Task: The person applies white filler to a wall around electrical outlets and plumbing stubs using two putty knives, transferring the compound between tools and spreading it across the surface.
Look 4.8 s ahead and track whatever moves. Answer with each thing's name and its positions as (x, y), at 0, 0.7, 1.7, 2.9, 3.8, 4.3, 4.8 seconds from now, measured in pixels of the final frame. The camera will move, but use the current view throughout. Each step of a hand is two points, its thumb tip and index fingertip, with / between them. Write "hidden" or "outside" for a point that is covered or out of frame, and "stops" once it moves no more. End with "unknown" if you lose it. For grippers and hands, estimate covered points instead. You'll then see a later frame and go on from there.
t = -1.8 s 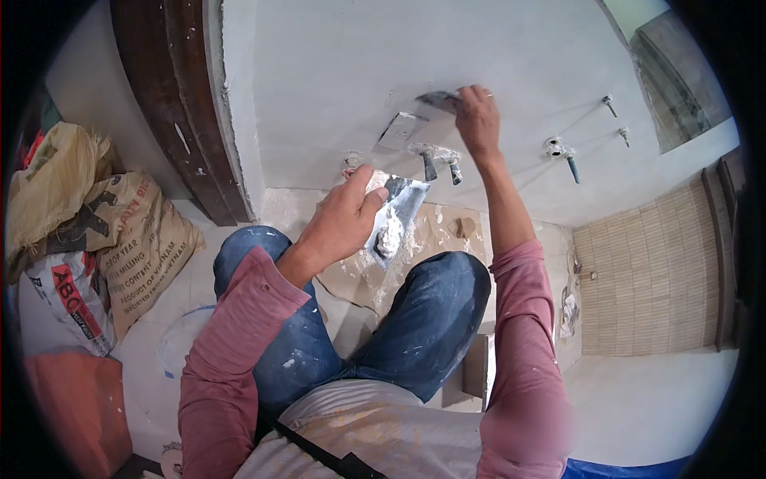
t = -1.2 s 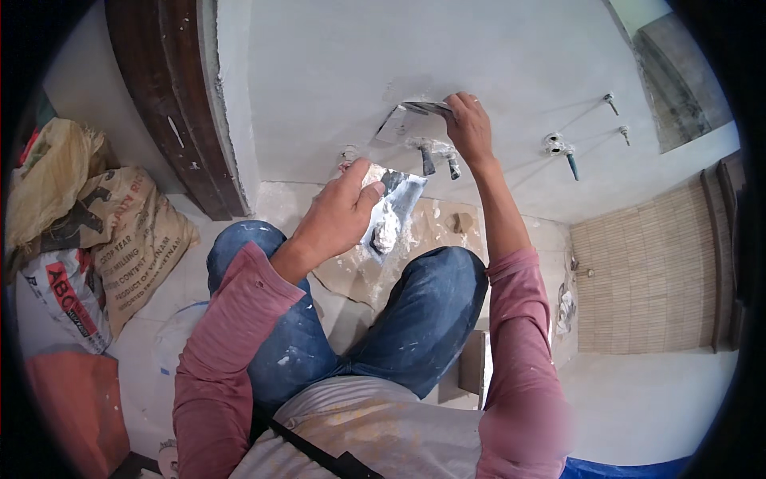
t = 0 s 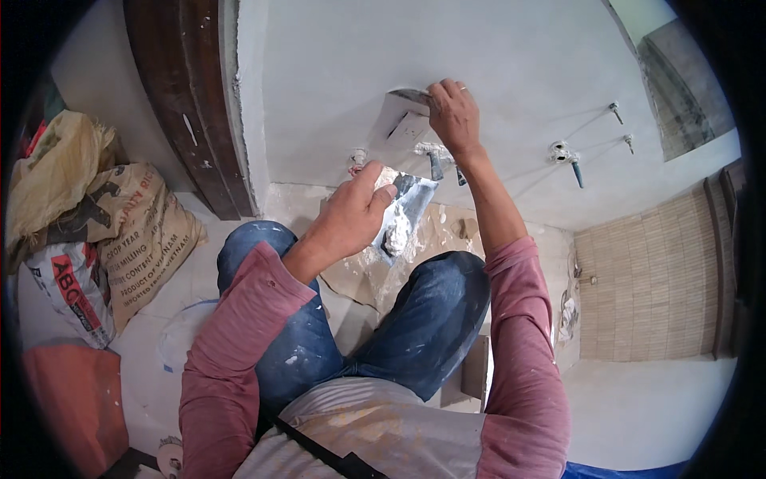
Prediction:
metal putty knife with a thinly smeared blade: (412, 96) (448, 118) (437, 147) (490, 130) (506, 67) (514, 102) (434, 145)
right hand: (435, 96)/(432, 94) (463, 123)/(466, 119) (461, 150)/(458, 146) (493, 131)/(495, 128) (523, 69)/(524, 60) (528, 105)/(531, 101) (455, 146)/(451, 143)

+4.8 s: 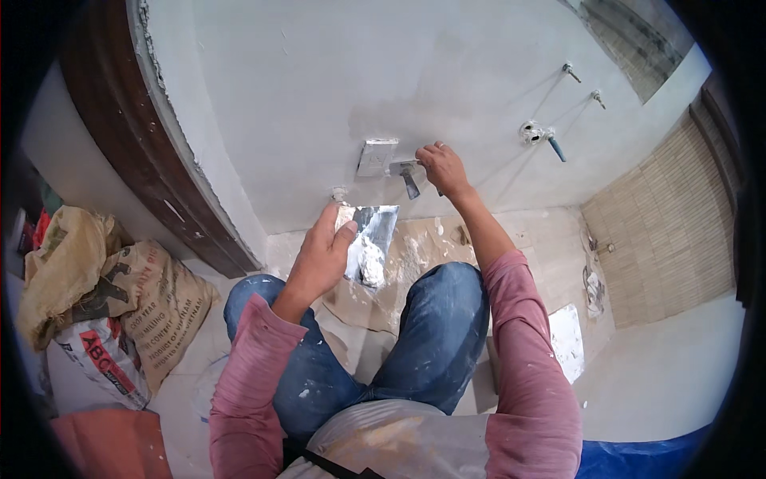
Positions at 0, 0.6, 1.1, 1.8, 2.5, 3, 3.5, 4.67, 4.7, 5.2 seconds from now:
metal putty knife with a lump of white filler: (370, 237) (373, 237) (376, 238) (370, 231) (335, 209) (356, 226) (364, 234) (278, 185) stops
metal putty knife with a thinly smeared blade: (406, 165) (435, 103) (479, 3) (405, 208) (423, 235) (405, 235) (397, 180) (329, 98) (333, 93) (318, 148)
left hand: (352, 224)/(347, 209) (355, 222)/(348, 218) (358, 223)/(354, 211) (349, 208)/(361, 197) (312, 198)/(319, 191) (335, 207)/(345, 197) (345, 215)/(354, 204) (249, 189)/(256, 180) stops
right hand: (426, 160)/(422, 159) (457, 105)/(454, 99) (497, 4)/outside (407, 199)/(392, 182) (428, 230)/(434, 217) (407, 227)/(413, 206) (417, 193)/(413, 186) (353, 90)/(347, 88) (354, 92)/(349, 90) (339, 147)/(339, 146)

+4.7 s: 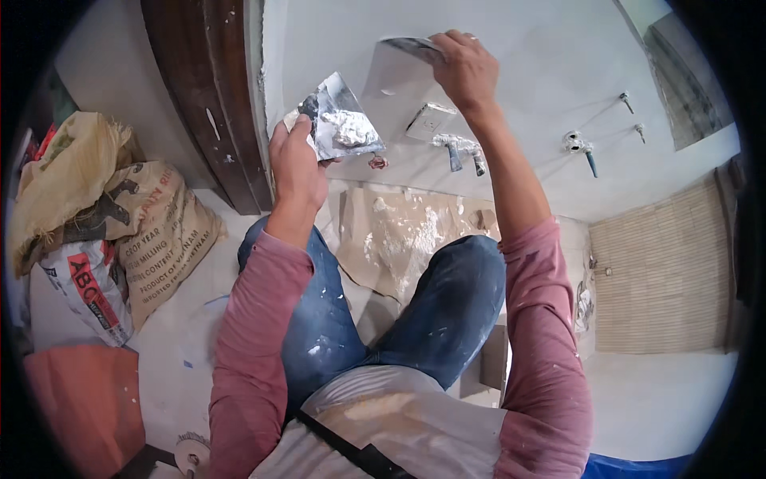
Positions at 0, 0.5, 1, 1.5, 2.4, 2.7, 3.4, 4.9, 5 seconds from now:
metal putty knife with a lump of white filler: (337, 121) (343, 118) (345, 121) (345, 121) (347, 125) (344, 123) (353, 128) stops
metal putty knife with a thinly smeared blade: (414, 48) (378, 97) (419, 104) (417, 50) (423, 32) outside (448, 100) (410, 90) (416, 69)
left hand: (306, 117)/(313, 111) (310, 113)/(316, 107) (313, 113)/(320, 108) (313, 112)/(320, 107) (316, 116)/(322, 109) stops
right hand: (435, 53)/(431, 50) (400, 102)/(400, 101) (436, 98)/(432, 97) (439, 59)/(433, 56) (441, 30)/(440, 27) outside (463, 100)/(463, 95) (433, 91)/(430, 92) (440, 74)/(436, 74)

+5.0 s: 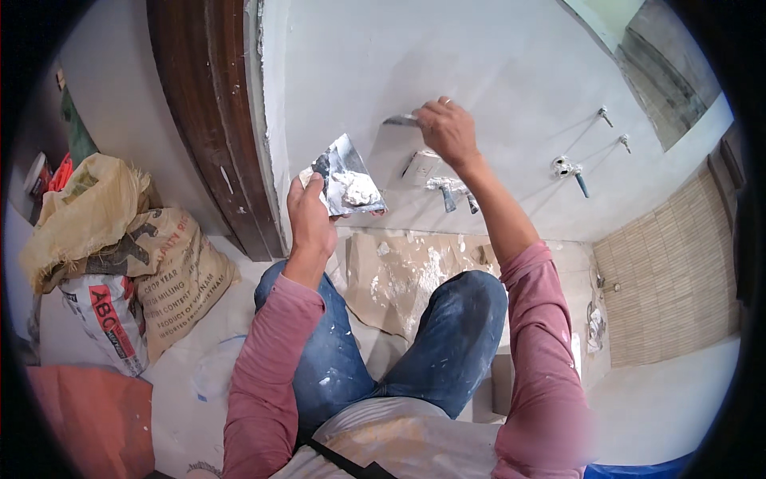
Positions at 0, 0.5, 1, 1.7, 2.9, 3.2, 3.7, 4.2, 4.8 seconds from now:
metal putty knife with a thinly smeared blade: (402, 120) (485, 38) (461, 152) (448, 100) (466, 153) (480, 106) (505, 86) (430, 150) (475, 64)
right hand: (424, 122)/(420, 122) (492, 49)/(500, 44) (469, 154)/(468, 150) (469, 100)/(467, 95) (484, 154)/(480, 152) (502, 103)/(498, 99) (517, 93)/(521, 89) (443, 150)/(440, 145) (490, 61)/(494, 56)

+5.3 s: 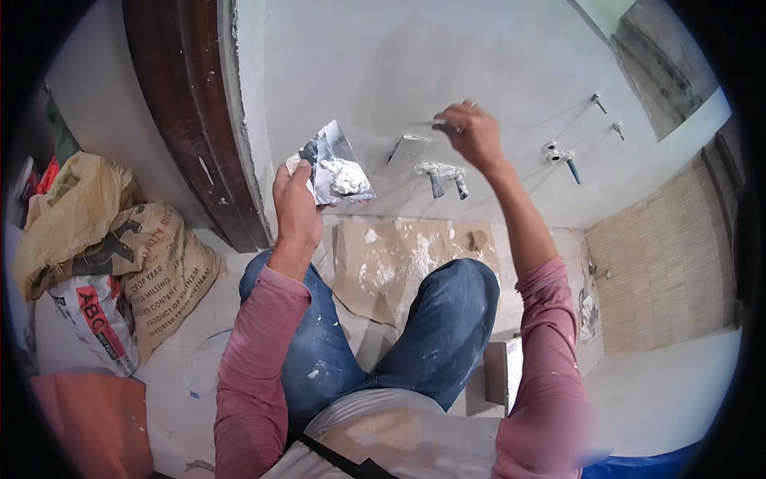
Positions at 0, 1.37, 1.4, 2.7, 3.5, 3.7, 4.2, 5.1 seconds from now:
metal putty knife with a lump of white filler: (333, 166) (334, 166) (334, 166) (332, 169) (355, 177) (389, 202) (372, 191) (366, 196)
metal putty knife with a thinly smeared blade: (433, 123) (385, 136) (384, 136) (441, 135) (501, 77) (453, 153) (452, 211) (433, 164)
left hand: (305, 160)/(312, 152) (304, 161)/(309, 153) (303, 161)/(308, 153) (302, 162)/(309, 155) (329, 165)/(337, 156) (367, 183)/(377, 176) (354, 178)/(370, 167) (343, 179)/(354, 172)
right hand: (443, 122)/(442, 118) (402, 133)/(398, 136) (401, 133)/(396, 135) (455, 134)/(453, 130) (516, 73)/(508, 65) (465, 144)/(445, 137) (466, 200)/(461, 192) (453, 164)/(448, 164)

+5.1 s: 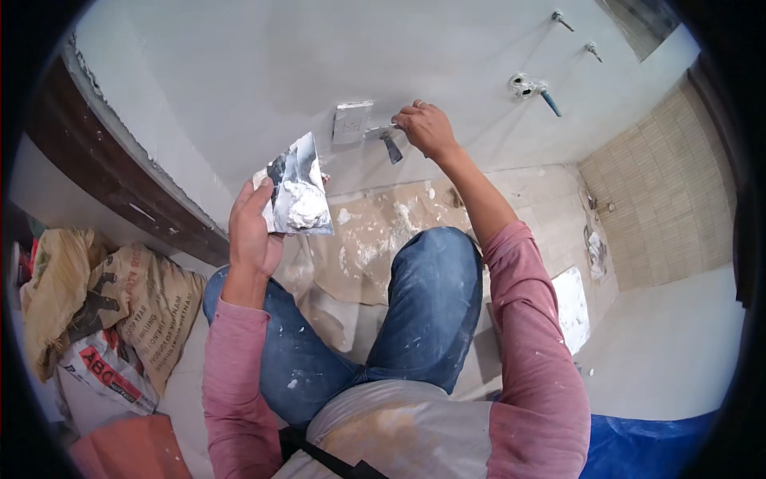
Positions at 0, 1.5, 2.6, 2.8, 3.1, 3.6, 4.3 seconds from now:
metal putty knife with a lump of white filler: (297, 188) (304, 186) (314, 190) (337, 208) (308, 185) (277, 178) (277, 180)
metal putty knife with a thinly smeared blade: (382, 128) (435, 127) (452, 102) (384, 151) (388, 186) (512, 204) (477, 209)
left hand: (266, 178)/(279, 166) (273, 175)/(286, 165) (286, 178)/(298, 167) (314, 186)/(328, 172) (286, 177)/(303, 163) (253, 172)/(267, 160) (258, 173)/(273, 162)
right hand: (404, 123)/(398, 123) (441, 127)/(436, 124) (469, 91)/(459, 80) (399, 127)/(379, 126) (399, 157)/(389, 152) (521, 205)/(515, 200) (486, 207)/(483, 201)

